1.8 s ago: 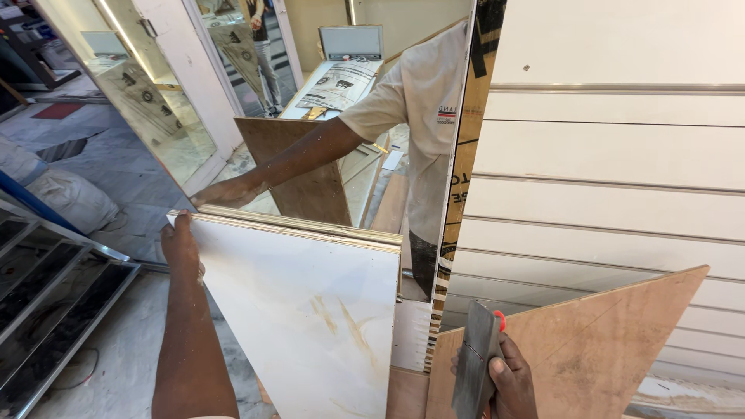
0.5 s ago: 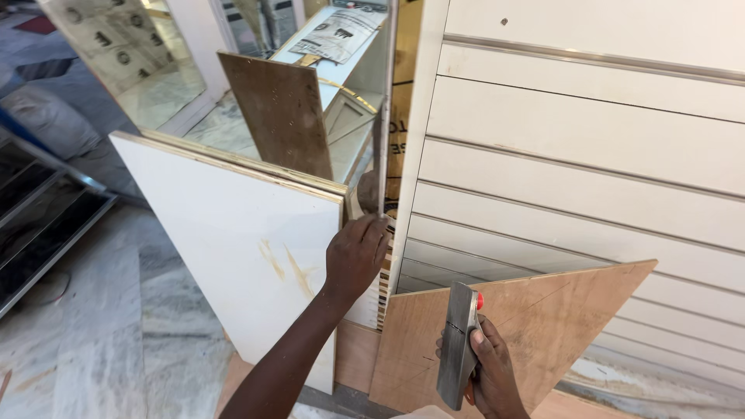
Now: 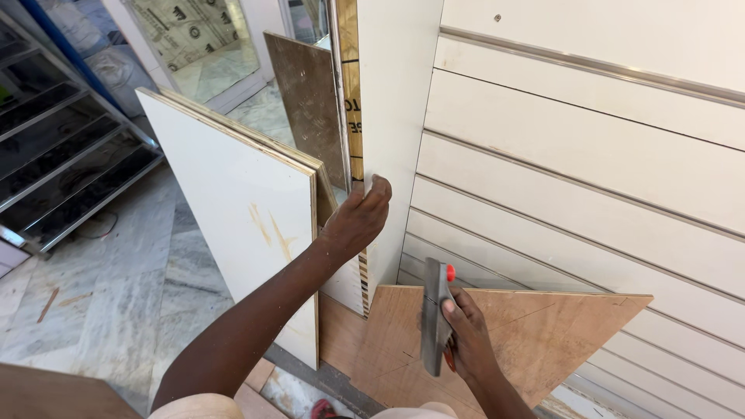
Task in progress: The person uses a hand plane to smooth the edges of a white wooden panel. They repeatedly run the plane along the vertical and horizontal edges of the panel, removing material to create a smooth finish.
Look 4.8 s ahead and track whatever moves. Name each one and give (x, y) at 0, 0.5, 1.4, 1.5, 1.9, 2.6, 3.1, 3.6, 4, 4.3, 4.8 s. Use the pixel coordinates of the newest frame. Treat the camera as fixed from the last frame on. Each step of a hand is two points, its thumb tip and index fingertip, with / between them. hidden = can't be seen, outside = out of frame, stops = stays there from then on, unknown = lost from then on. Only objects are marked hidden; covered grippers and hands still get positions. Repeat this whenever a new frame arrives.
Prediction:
metal hand plane with red knob: (436, 317) (411, 301) (419, 291) (423, 292) (392, 295) (343, 263) (340, 272) (341, 273) (340, 276) (349, 277) (355, 277)
strip of white masking tape: hidden hidden hidden hidden hidden (385, 239) (383, 243) (382, 247) (394, 254) (394, 249) (388, 255)
left hand: (374, 208)/(370, 193) (373, 209)/(367, 192) (378, 228)/(375, 212) (383, 247)/(380, 233) (418, 315)/(385, 267) (372, 279)/(346, 244) (365, 288)/(346, 262) (366, 290)/(348, 262) (366, 292)/(347, 266) (372, 294)/(355, 266) (376, 294)/(358, 267)
right hand: (449, 301)/(435, 291) (422, 285)/(413, 279) (437, 273)/(420, 278) (440, 271)/(421, 277) (414, 270)/(396, 275) (373, 238)/(378, 236) (361, 270)/(365, 266) (380, 248)/(391, 251) (388, 250)/(393, 249) (381, 245)/(382, 241) (381, 250)/(382, 249)

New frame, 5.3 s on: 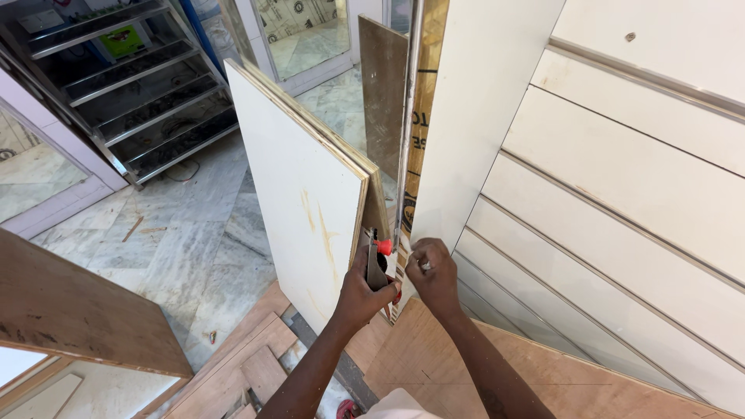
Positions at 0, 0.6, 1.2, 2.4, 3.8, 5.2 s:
metal hand plane with red knob: (377, 263) (372, 266) (372, 273) (375, 279) (374, 286) (377, 288)
strip of white masking tape: (420, 262) (424, 284) (420, 284) (414, 288) (405, 304) (407, 335)
left hand: (397, 284)/(386, 253) (392, 288)/(382, 258) (391, 293)/(381, 265) (391, 299)/(381, 267) (391, 306)/(379, 275) (390, 310)/(382, 279)
right hand: (413, 260)/(419, 258) (423, 269)/(422, 270) (417, 270)/(418, 270) (409, 285)/(412, 285) (406, 287)/(408, 287) (396, 316)/(403, 320)

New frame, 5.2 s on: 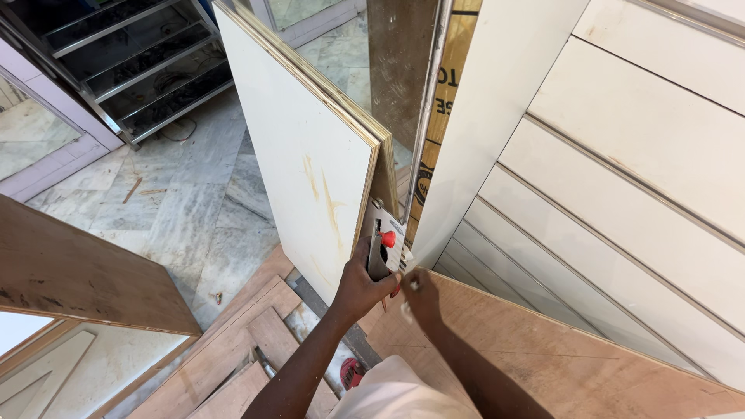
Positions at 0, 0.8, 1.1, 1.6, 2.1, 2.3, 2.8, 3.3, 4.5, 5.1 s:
strip of white masking tape: (409, 296) (418, 286) (415, 297) (414, 298) (418, 289) (415, 281) (423, 272) (381, 309) (401, 265) (377, 286)
left hand: (393, 277)/(385, 244) (393, 280)/(384, 251) (394, 278)/(387, 247) (396, 280)/(389, 248) (396, 283)/(389, 254) (394, 285)/(389, 256) (396, 287)/(392, 259) (395, 279)/(393, 251) stops
right hand: (398, 278)/(404, 281) (413, 272)/(416, 280) (418, 275)/(423, 286) (416, 280)/(418, 280) (420, 274)/(419, 279) (420, 277)/(421, 276) (415, 268)/(418, 269) (377, 307)/(378, 305) (401, 257)/(402, 258) (373, 290)/(378, 281)

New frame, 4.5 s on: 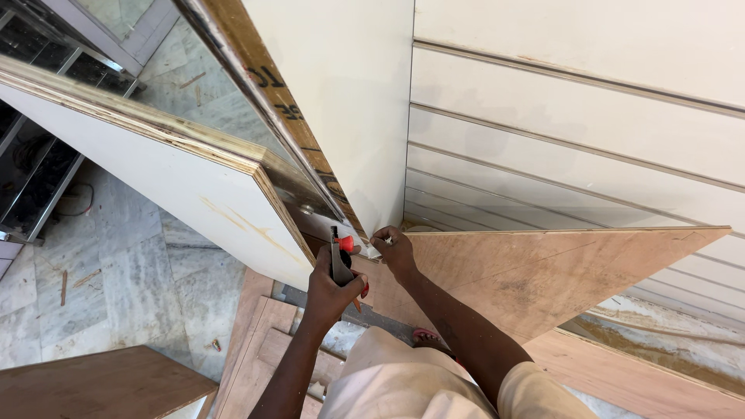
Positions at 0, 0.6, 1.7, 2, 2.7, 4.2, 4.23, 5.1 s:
metal hand plane with red knob: (340, 258) (339, 258) (340, 260) (341, 259) (345, 260) (345, 267) (345, 268) (346, 280)
strip of white masking tape: (377, 247) (364, 277) (380, 248) (382, 247) (381, 246) (391, 265) (389, 263) (381, 280)
left hand: (362, 277)/(351, 251) (361, 276)/(349, 250) (361, 278)/(350, 251) (362, 279)/(351, 251) (366, 280)/(352, 257) (366, 287)/(352, 262) (365, 288)/(352, 263) (366, 300)/(353, 270)
right hand: (373, 240)/(375, 239) (362, 283)/(363, 271) (379, 242)/(383, 238) (372, 244)/(383, 241) (373, 243)/(383, 241) (398, 253)/(394, 251) (397, 253)/(392, 251) (383, 269)/(386, 267)

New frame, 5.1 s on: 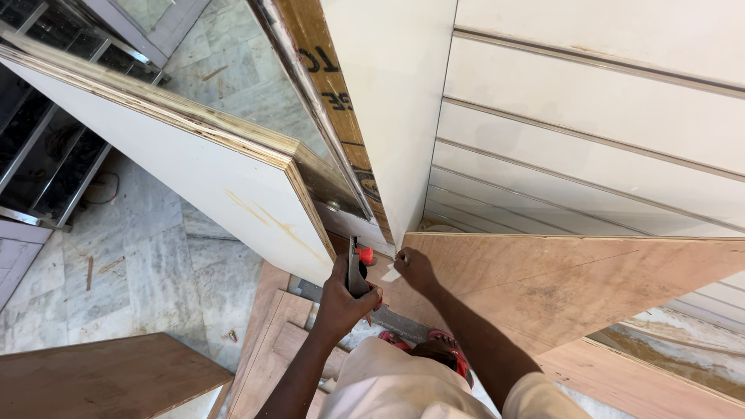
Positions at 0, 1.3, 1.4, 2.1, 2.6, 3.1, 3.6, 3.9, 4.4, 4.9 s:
metal hand plane with red knob: (359, 269) (359, 274) (361, 272) (364, 270) (362, 271) (344, 275) (342, 280) (342, 284) (339, 284) (335, 289)
strip of white masking tape: (392, 271) (396, 250) (397, 250) (399, 245) (391, 268) (382, 293) (405, 322) (392, 297) (375, 265) (386, 251)
left hand: (378, 290)/(365, 260) (379, 296)/(371, 266) (380, 294)/(372, 264) (382, 294)/(374, 263) (382, 293)/(371, 260) (367, 295)/(357, 265) (367, 299)/(356, 272) (368, 301)/(354, 275) (367, 301)/(351, 274) (365, 302)/(340, 267)
right hand: (395, 260)/(398, 259) (397, 239)/(399, 235) (397, 239)/(400, 235) (401, 235)/(402, 236) (370, 281)/(374, 277) (376, 298)/(380, 288) (406, 311)/(399, 307) (393, 284)/(384, 284) (372, 271)/(369, 258) (383, 239)/(375, 244)

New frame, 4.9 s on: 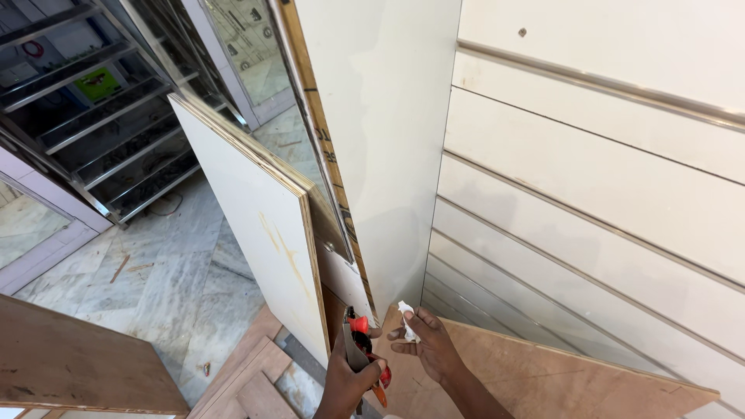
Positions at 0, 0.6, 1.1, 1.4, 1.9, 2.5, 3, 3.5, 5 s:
metal hand plane with red knob: (357, 342) (363, 339) (357, 334) (357, 334) (336, 338) (340, 353) (333, 327) (410, 267) (371, 219)
strip of white masking tape: (409, 324) (416, 328) (425, 321) (398, 318) (408, 324) (331, 271) hidden hidden hidden
left hand: (382, 362)/(366, 324) (384, 359)/(370, 322) (381, 356)/(364, 315) (382, 355)/(368, 322) (363, 353)/(350, 322) (364, 373)/(344, 332) (359, 345)/(346, 307) (368, 213)/(309, 163) (372, 222)/(312, 172)
right hand: (409, 311)/(400, 314) (412, 326)/(404, 315) (420, 294)/(417, 313) (395, 322)/(383, 314) (408, 297)/(399, 310) (338, 314)/(342, 264) (370, 356)/(359, 310) (392, 301)/(420, 254) (358, 233)/(383, 199)

